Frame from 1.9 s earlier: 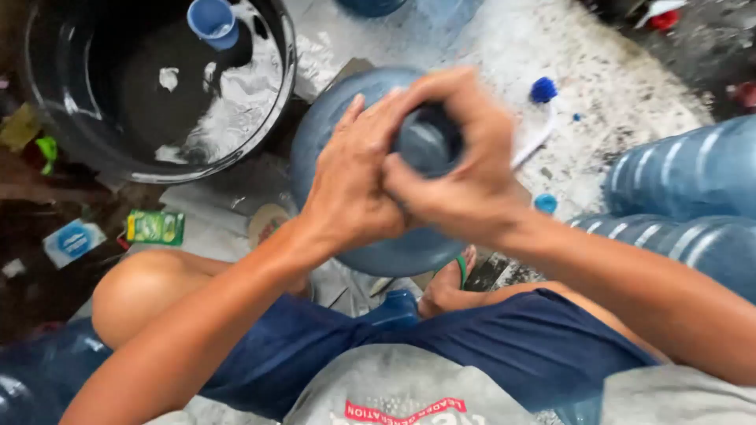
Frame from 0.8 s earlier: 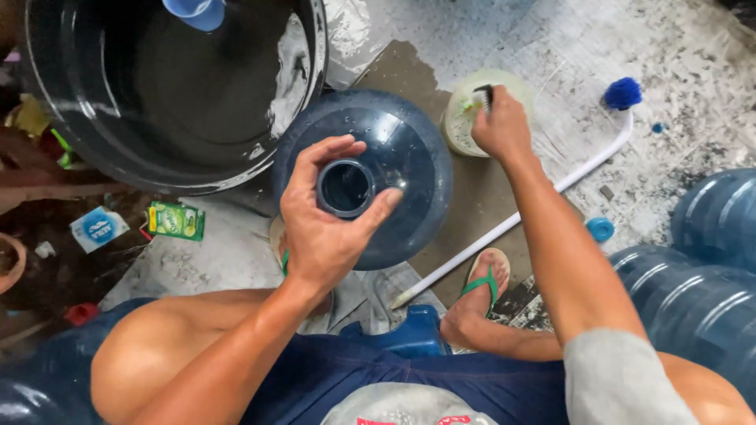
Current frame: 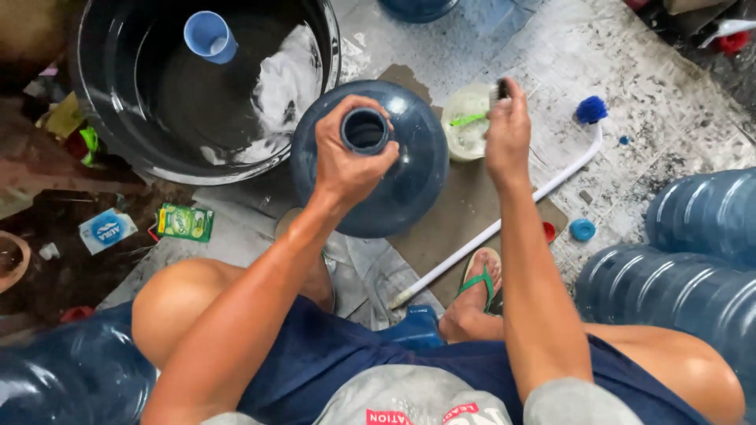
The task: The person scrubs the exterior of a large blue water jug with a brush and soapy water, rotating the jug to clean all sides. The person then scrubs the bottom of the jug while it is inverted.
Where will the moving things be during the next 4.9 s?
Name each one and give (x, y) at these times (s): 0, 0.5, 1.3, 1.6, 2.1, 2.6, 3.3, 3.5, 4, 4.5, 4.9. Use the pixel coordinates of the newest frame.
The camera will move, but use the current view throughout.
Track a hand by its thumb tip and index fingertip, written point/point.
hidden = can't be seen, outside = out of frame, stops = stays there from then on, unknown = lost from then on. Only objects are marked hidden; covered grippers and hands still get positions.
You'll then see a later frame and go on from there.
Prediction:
large blue water jug: (370, 158) (364, 161) (363, 165) (370, 172) (364, 174) (348, 173) (337, 177) (338, 180) (359, 175) (379, 189) (379, 191)
black hand scrub brush with white bristles: (501, 91) (412, 196) (420, 168) (421, 190) (437, 157) (390, 196) (347, 229) (429, 159) (403, 208) (454, 190) (456, 174)
left hand: (393, 143)/(386, 119) (380, 146)/(380, 130) (379, 163)/(386, 139) (377, 174)/(401, 151) (402, 139)/(408, 116) (390, 134)/(399, 130) (379, 134)/(400, 135) (385, 136)/(401, 136) (405, 153)/(386, 127) (396, 187)/(412, 162) (395, 188)/(410, 163)
right hand: (506, 102)/(506, 81) (418, 213)/(416, 190) (433, 185)/(425, 158) (428, 208)/(423, 179) (435, 175)/(443, 147) (392, 215)/(391, 186) (359, 238)/(335, 230) (427, 172)/(424, 153) (408, 227)/(403, 208) (454, 206)/(459, 188) (457, 185)/(465, 163)

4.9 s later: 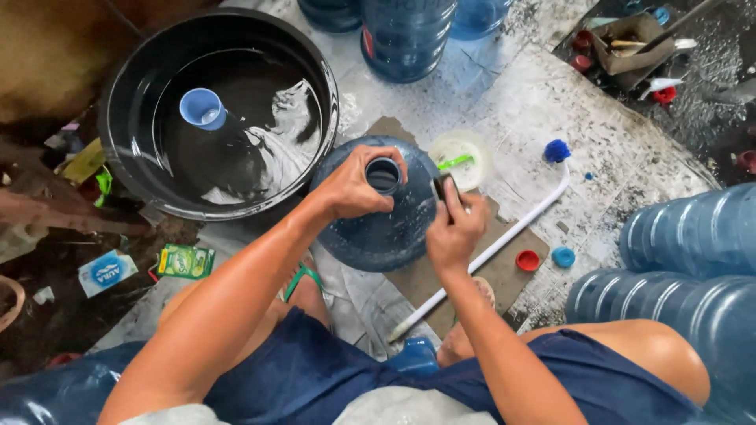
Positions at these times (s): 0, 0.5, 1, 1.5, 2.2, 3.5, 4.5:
large blue water jug: (378, 203) (373, 204) (363, 202) (372, 197) (400, 199) (353, 194) (351, 192)
black hand scrub brush with white bristles: (442, 191) (411, 206) (432, 222) (441, 214) (442, 239) (415, 205) (357, 254)
left hand: (391, 200)/(403, 178) (383, 202)/(397, 177) (381, 201)/(395, 172) (384, 199)/(402, 173) (410, 192)/(414, 173) (401, 183)/(392, 166) (392, 195)/(390, 169)
right hand: (443, 201)/(449, 181) (407, 221)/(414, 197) (428, 234)/(435, 213) (437, 224)/(450, 207) (431, 252)/(454, 227) (417, 216)/(409, 189) (368, 270)/(346, 254)

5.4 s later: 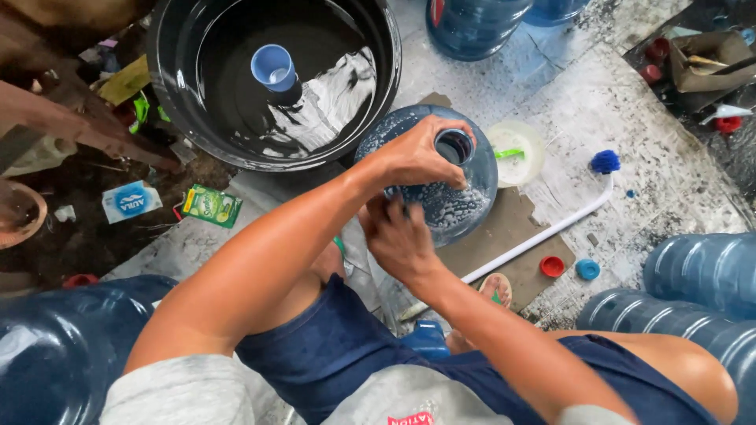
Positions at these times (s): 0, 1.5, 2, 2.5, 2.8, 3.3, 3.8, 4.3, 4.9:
large blue water jug: (426, 176) (442, 175) (444, 171) (441, 174) (438, 177) (443, 175) (449, 183) (450, 185) (461, 188)
black hand scrub brush with white bristles: (391, 199) (405, 267) (441, 253) (463, 201) (503, 199) (502, 205) (479, 207) (470, 246) (523, 207)
left hand: (463, 185)/(477, 157) (470, 187)/(481, 158) (469, 181)/(483, 153) (468, 182)/(484, 155) (457, 182)/(475, 158) (457, 180)/(474, 157) (445, 187)/(474, 172) (477, 185)/(476, 170) (484, 195)/(502, 176)
right hand: (376, 212)/(371, 205) (422, 260)/(409, 262) (461, 245)/(445, 249) (443, 219)/(473, 193) (496, 216)/(519, 194) (499, 214)/(514, 207) (462, 223)/(491, 196) (454, 263)/(488, 240) (513, 222)/(538, 196)

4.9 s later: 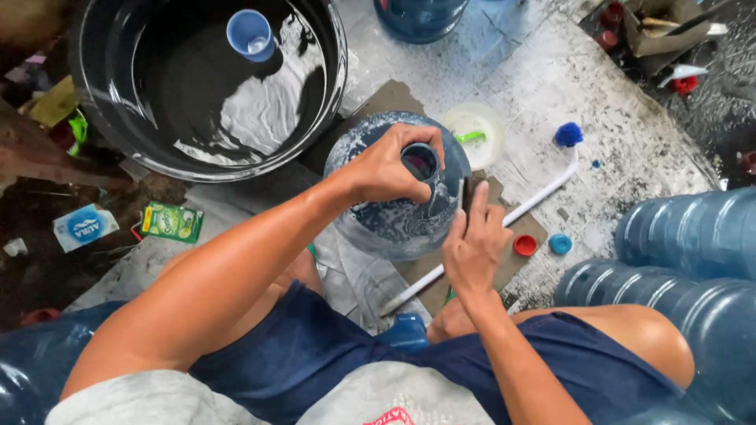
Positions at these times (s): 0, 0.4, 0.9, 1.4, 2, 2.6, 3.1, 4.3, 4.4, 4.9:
black hand scrub brush with white bristles: (470, 196) (461, 193) (408, 243) (413, 213) (403, 207) (439, 202) (441, 252) (447, 252) (442, 256) (465, 218)
left hand: (422, 191)/(437, 170) (421, 192)/(434, 170) (426, 196)/(430, 168) (436, 148)/(437, 149) (440, 157)/(442, 154) (440, 158)/(437, 170) (441, 151)/(438, 163) (417, 197)/(435, 181) (415, 197)/(435, 183) (410, 194)/(432, 181)
right hand: (462, 212)/(483, 183) (452, 210)/(473, 180) (398, 263)/(412, 227) (392, 223)/(435, 195) (406, 217)/(380, 190) (442, 225)/(449, 201) (440, 255)/(456, 247) (440, 255)/(471, 240) (437, 260)/(463, 247) (460, 229)/(483, 206)

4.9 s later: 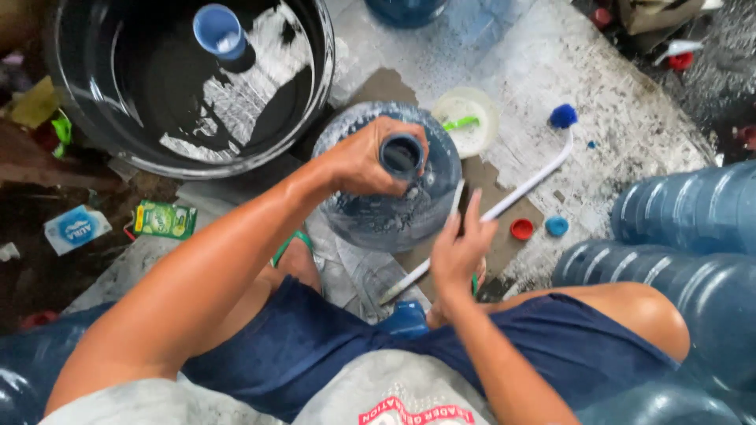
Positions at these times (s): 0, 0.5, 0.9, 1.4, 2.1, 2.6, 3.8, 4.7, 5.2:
large blue water jug: (386, 176) (380, 180) (378, 181) (379, 179) (380, 180) (377, 173) (375, 168) stops
black hand scrub brush with white bristles: (459, 205) (445, 184) (425, 175) (415, 157) (459, 184) (445, 199) (432, 217) (438, 218) (445, 195)
left hand: (402, 183)/(423, 168) (385, 187)/(413, 174) (390, 191)/(412, 154) (389, 192)/(402, 136) (410, 174)/(405, 151) (404, 173)/(406, 149) (393, 178)/(406, 155) (380, 188)/(402, 156) (399, 162)/(395, 138)
right hand: (455, 216)/(477, 193) (439, 201)/(462, 176) (415, 191)/(436, 159) (413, 181)/(429, 150) (460, 195)/(469, 181) (439, 213)/(463, 187) (428, 229)/(452, 201) (436, 228)/(457, 204) (443, 208)/(459, 183)

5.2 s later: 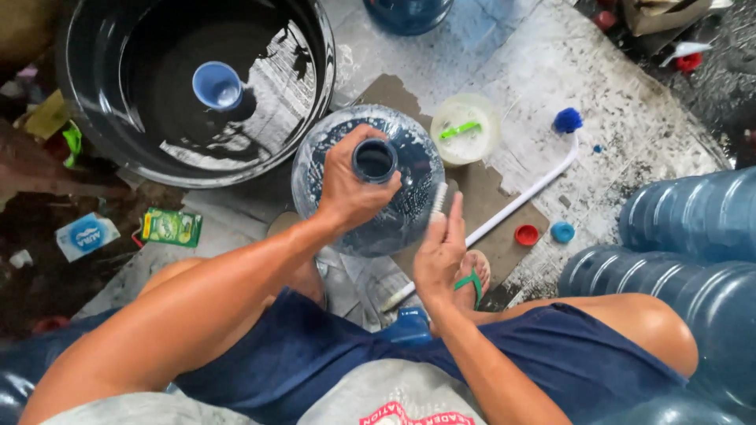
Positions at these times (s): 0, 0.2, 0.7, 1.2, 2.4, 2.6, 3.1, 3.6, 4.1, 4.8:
black hand scrub brush with white bristles: (444, 203) (450, 223) (449, 209) (445, 170) (410, 176) (401, 198) (430, 239) (456, 201) (453, 205) (448, 203)
left hand: (396, 172)/(391, 149) (399, 190)/(409, 161) (394, 190)/(406, 164) (395, 198)/(404, 159) (405, 186)/(410, 122) (407, 186)/(407, 113) (409, 174)/(397, 152) (396, 177)/(400, 154) (390, 193)/(410, 181) (383, 197)/(396, 159)
right hand: (443, 216)/(459, 191) (443, 234)/(465, 216) (445, 221)/(468, 196) (439, 184)/(458, 160) (405, 198)/(421, 161) (387, 214)/(423, 178) (431, 244)/(445, 233) (449, 209)/(472, 192) (439, 217)/(469, 195) (439, 216)/(466, 188)

